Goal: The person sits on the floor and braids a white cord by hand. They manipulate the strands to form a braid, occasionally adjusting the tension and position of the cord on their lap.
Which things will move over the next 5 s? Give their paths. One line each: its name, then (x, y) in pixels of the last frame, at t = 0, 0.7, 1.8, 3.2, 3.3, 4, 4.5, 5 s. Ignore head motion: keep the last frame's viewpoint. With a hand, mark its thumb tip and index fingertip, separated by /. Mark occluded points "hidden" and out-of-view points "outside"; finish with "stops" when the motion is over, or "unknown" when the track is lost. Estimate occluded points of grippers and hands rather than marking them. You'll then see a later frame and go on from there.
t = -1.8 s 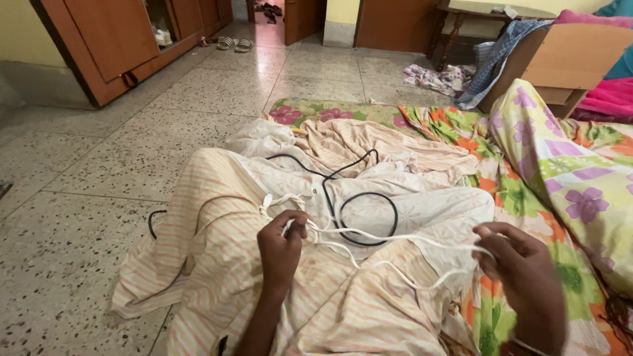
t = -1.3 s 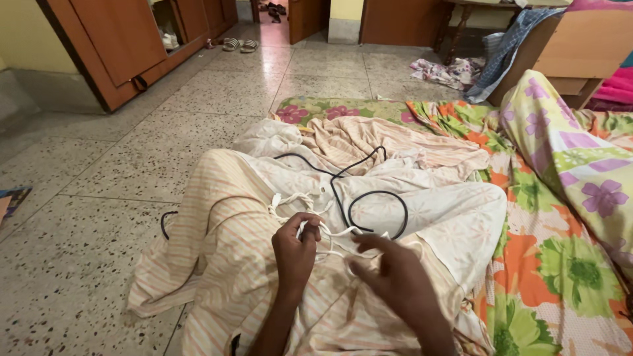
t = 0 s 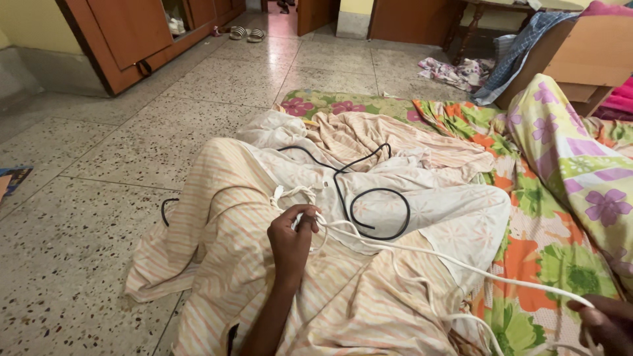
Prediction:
long white cord: (396, 249) (371, 251) (343, 238) (367, 239) (367, 240) (362, 239) (356, 237) (350, 239)
left hand: (311, 209)/(316, 211) (287, 206)/(294, 206) (330, 219)/(337, 225) (367, 244)/(370, 241) (367, 242)/(367, 241) (352, 226)/(354, 236) (355, 235)/(353, 233) (339, 220)/(341, 221)
right hand: (570, 304)/(569, 301) (567, 316)/(576, 301) (350, 250)/(351, 240) (376, 232)/(376, 227) (375, 234)/(373, 229) (364, 250)/(365, 240) (365, 249)/(360, 243) (351, 257)/(353, 260)

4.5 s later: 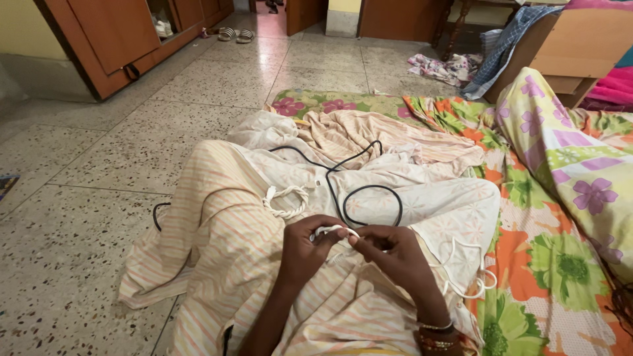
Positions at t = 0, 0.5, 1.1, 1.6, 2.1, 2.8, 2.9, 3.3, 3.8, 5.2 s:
long white cord: (345, 232) (340, 234) (334, 232) (335, 230) (330, 235) (347, 256) (350, 256) (345, 252) (334, 231) (337, 234)
left hand: (345, 230)/(343, 228) (328, 216)/(330, 217) (323, 211)/(325, 211) (313, 209)/(321, 219) (308, 212)/(314, 215) (294, 209)/(300, 210) (292, 205)/(299, 209) (307, 208)/(309, 212) (309, 202)/(311, 209) (326, 214)/(325, 219)
right hand: (355, 244)/(350, 238) (342, 253)/(344, 255) (335, 248)/(340, 247) (337, 241)/(353, 213) (337, 242)/(355, 210) (399, 222)/(399, 212) (433, 216)/(437, 208) (410, 221)/(402, 214) (352, 240)/(354, 219) (347, 239)/(339, 225)

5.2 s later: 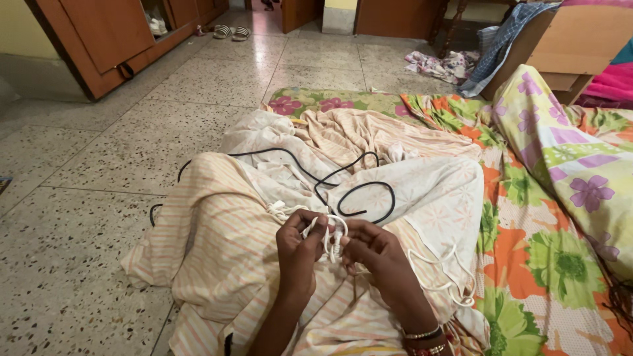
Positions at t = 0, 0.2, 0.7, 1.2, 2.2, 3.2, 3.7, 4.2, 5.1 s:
long white cord: (334, 237) (336, 239) (335, 237) (329, 237) (346, 233) (338, 231) (357, 227) (349, 228) (363, 221)
left hand: (323, 217)/(322, 222) (326, 219)/(324, 224) (321, 216)/(321, 223) (320, 215)/(322, 220) (338, 218)/(334, 220) (321, 211)/(318, 217) (321, 216)/(316, 214) (299, 207)/(299, 215) (306, 208)/(302, 211)
right hand: (345, 243)/(337, 229) (352, 238)/(347, 235) (349, 242)/(349, 228) (334, 257)/(334, 237) (378, 237)/(359, 250) (321, 276)/(332, 215) (458, 234)/(397, 203) (343, 274)/(340, 218) (421, 220)/(404, 223)

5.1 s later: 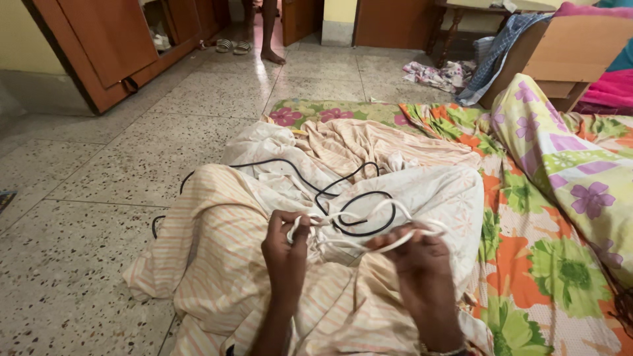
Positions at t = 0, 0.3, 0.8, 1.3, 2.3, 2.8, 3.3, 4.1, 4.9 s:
long white cord: (362, 229) (382, 218) (395, 248) (404, 234) (411, 245) (341, 244) (336, 244) (344, 249) (342, 247)
left hand: (305, 217)/(301, 220) (297, 213)/(292, 218) (312, 217)/(306, 221) (310, 217)/(309, 225) (302, 219)/(298, 224) (316, 222)/(316, 229) (331, 231)/(333, 232) (341, 242)/(344, 239) (343, 243)/(345, 237)
right hand: (419, 228)/(402, 231) (493, 240)/(478, 244) (557, 267)/(546, 265) (567, 266)/(564, 219) unknown

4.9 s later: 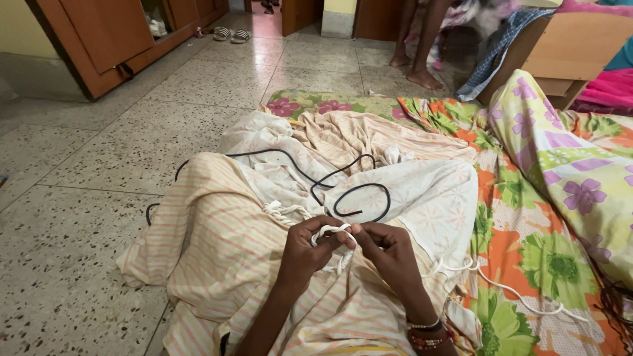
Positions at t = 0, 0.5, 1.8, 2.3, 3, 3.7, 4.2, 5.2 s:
left hand: (344, 234)/(346, 229) (345, 240)/(349, 231) (350, 236)/(342, 228) (346, 236)/(340, 231) (328, 222)/(330, 224) (326, 219)/(328, 223) (324, 218)/(326, 221) (321, 218)/(321, 223)
right hand: (355, 230)/(350, 241) (357, 238)/(357, 258) (369, 232)/(370, 231) (365, 232)/(366, 227) (346, 242)/(339, 231) (343, 240)/(335, 227) (342, 239)/(334, 224) (416, 252)/(377, 220)

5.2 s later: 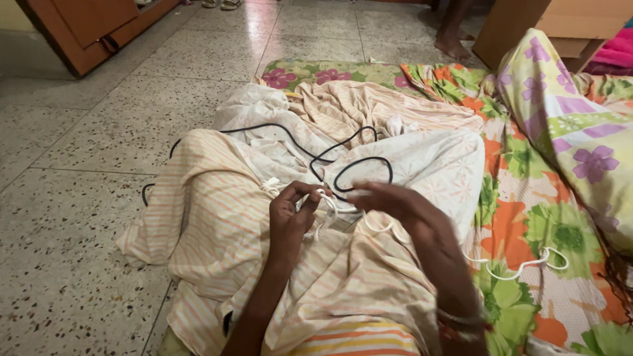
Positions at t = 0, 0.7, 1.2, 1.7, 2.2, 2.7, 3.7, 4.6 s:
left hand: (317, 193)/(317, 197) (317, 193)/(318, 197) (321, 196)/(321, 198) (321, 199)/(318, 201) (321, 199)/(318, 203) (321, 203)/(318, 202) (326, 198)/(332, 197) (331, 204)/(330, 206)
right hand: (417, 227)/(375, 194) (332, 219)/(332, 194) (329, 225)/(336, 210) (336, 219)/(343, 203) (340, 215)/(343, 209) (344, 210)/(337, 216) (343, 212)/(337, 219) (343, 213)/(339, 221)

